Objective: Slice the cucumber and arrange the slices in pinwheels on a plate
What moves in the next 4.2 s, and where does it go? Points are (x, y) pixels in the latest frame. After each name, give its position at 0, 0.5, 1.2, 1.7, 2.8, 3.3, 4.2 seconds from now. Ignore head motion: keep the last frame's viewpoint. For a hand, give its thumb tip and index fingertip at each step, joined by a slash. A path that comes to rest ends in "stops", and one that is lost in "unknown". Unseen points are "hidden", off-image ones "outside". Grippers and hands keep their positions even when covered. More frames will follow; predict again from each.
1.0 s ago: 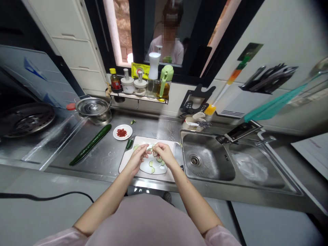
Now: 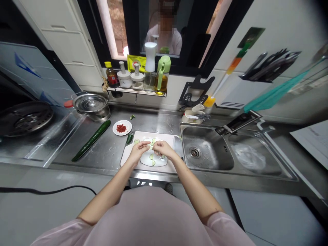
thin cucumber slice: (151, 146) (151, 155) (152, 156) (153, 157) (156, 159) stops
left hand: (150, 147)/(150, 143) (149, 156)/(148, 154) (148, 160)/(149, 160) (148, 160)/(150, 160) (152, 158)/(150, 159) stops
right hand: (154, 149)/(154, 150) (153, 155)/(154, 156) (155, 157)/(154, 157) (155, 157)/(154, 157) (158, 159)/(160, 158) (159, 158)/(160, 158) (155, 161)/(157, 162)

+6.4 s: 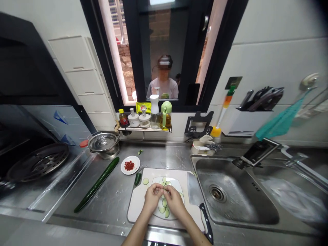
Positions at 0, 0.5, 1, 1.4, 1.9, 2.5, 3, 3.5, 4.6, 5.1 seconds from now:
thin cucumber slice: (163, 189) (161, 190) (160, 191) (159, 193) (157, 194) (155, 187) (154, 188) stops
left hand: (163, 189)/(163, 188) (160, 189)/(160, 190) (157, 184)/(159, 189) (159, 186)/(160, 192) (158, 190)/(156, 185) (156, 189)/(155, 183) (151, 191)/(153, 184) (151, 189)/(151, 185) (153, 190)/(152, 187) (153, 191)/(153, 188)
right hand: (164, 190)/(162, 191) (162, 188)/(164, 194) (163, 188)/(163, 192) (161, 190)/(161, 193) (159, 192)/(159, 194) (159, 191)/(158, 193) (156, 193)/(156, 195) (155, 195)/(156, 194) (156, 198)/(157, 195) (156, 199)/(157, 194)

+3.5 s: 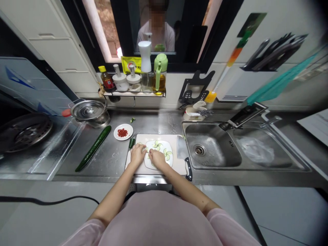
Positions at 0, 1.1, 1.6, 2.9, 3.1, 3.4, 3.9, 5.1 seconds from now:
thin cucumber slice: (140, 144) (140, 144) (140, 144) (140, 144) (140, 144) (141, 144) (141, 144) (155, 143)
left hand: (146, 150)/(146, 147) (148, 151)/(147, 148) (148, 151)/(148, 149) (135, 147)/(134, 145) (137, 146)/(135, 144) (140, 145)/(137, 142) (140, 145)/(138, 143) (154, 143)/(151, 139)
right hand: (150, 154)/(150, 153) (150, 156)/(151, 154) (151, 157)/(151, 154) (178, 150)/(176, 152) (177, 152)/(176, 154) (177, 153)/(175, 155) (175, 154)/(173, 156) (155, 143)/(155, 145)

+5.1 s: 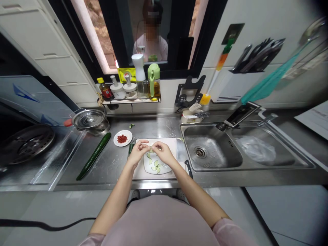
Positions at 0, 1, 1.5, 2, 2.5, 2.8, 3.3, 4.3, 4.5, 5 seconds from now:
thin cucumber slice: (150, 146) (150, 146) (149, 145) (147, 146) (148, 150) (148, 155) (148, 155) (151, 156) stops
left hand: (151, 146)/(148, 143) (150, 147)/(149, 141) (148, 147)/(146, 140) (148, 148)/(146, 141) (147, 153)/(145, 151) (146, 157)/(146, 157) (146, 158)/(146, 157) (147, 156)/(145, 156) stops
right hand: (152, 146)/(152, 148) (154, 147)/(153, 149) (152, 147)/(153, 149) (149, 147)/(151, 150) (149, 152)/(151, 153) (151, 155)/(151, 155) (150, 156)/(151, 156) (155, 156)/(156, 155) stops

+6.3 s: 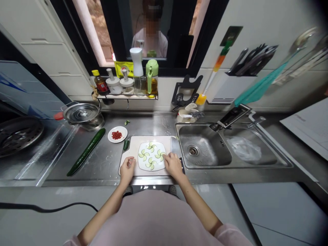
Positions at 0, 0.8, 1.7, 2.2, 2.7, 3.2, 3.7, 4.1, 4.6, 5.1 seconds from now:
left hand: (134, 160)/(133, 158) (134, 159)/(133, 158) (126, 143)/(126, 143) (110, 133)/(111, 132) (113, 131)/(114, 132) (113, 132)/(115, 131) (112, 131)/(114, 132) (112, 134)/(113, 134) (113, 132)/(114, 133) (113, 131)/(113, 132)
right hand: (166, 159)/(163, 156) (164, 159)/(160, 155) (165, 152)/(164, 150) (162, 152)/(162, 150) (161, 153)/(161, 152) (162, 154)/(161, 153) (162, 155)/(161, 154) (161, 155)/(160, 154) (162, 157)/(160, 156) (158, 155)/(156, 155)

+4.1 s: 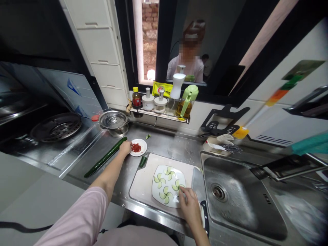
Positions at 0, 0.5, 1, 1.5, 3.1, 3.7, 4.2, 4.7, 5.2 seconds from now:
small red berry piece: hidden hidden hidden hidden (135, 146) (166, 170) (169, 172) stops
left hand: (131, 146)/(132, 145) (133, 145)/(133, 145) (133, 144)/(133, 144) (137, 146)/(134, 145) (137, 148)/(137, 144) (165, 169)/(165, 169) (167, 171)/(167, 172) stops
right hand: (180, 192)/(178, 188) (181, 194)/(178, 190) (177, 190)/(174, 187) (175, 188)/(172, 187) (174, 162)/(171, 163) (173, 171)/(171, 173) (171, 172)/(170, 174) stops

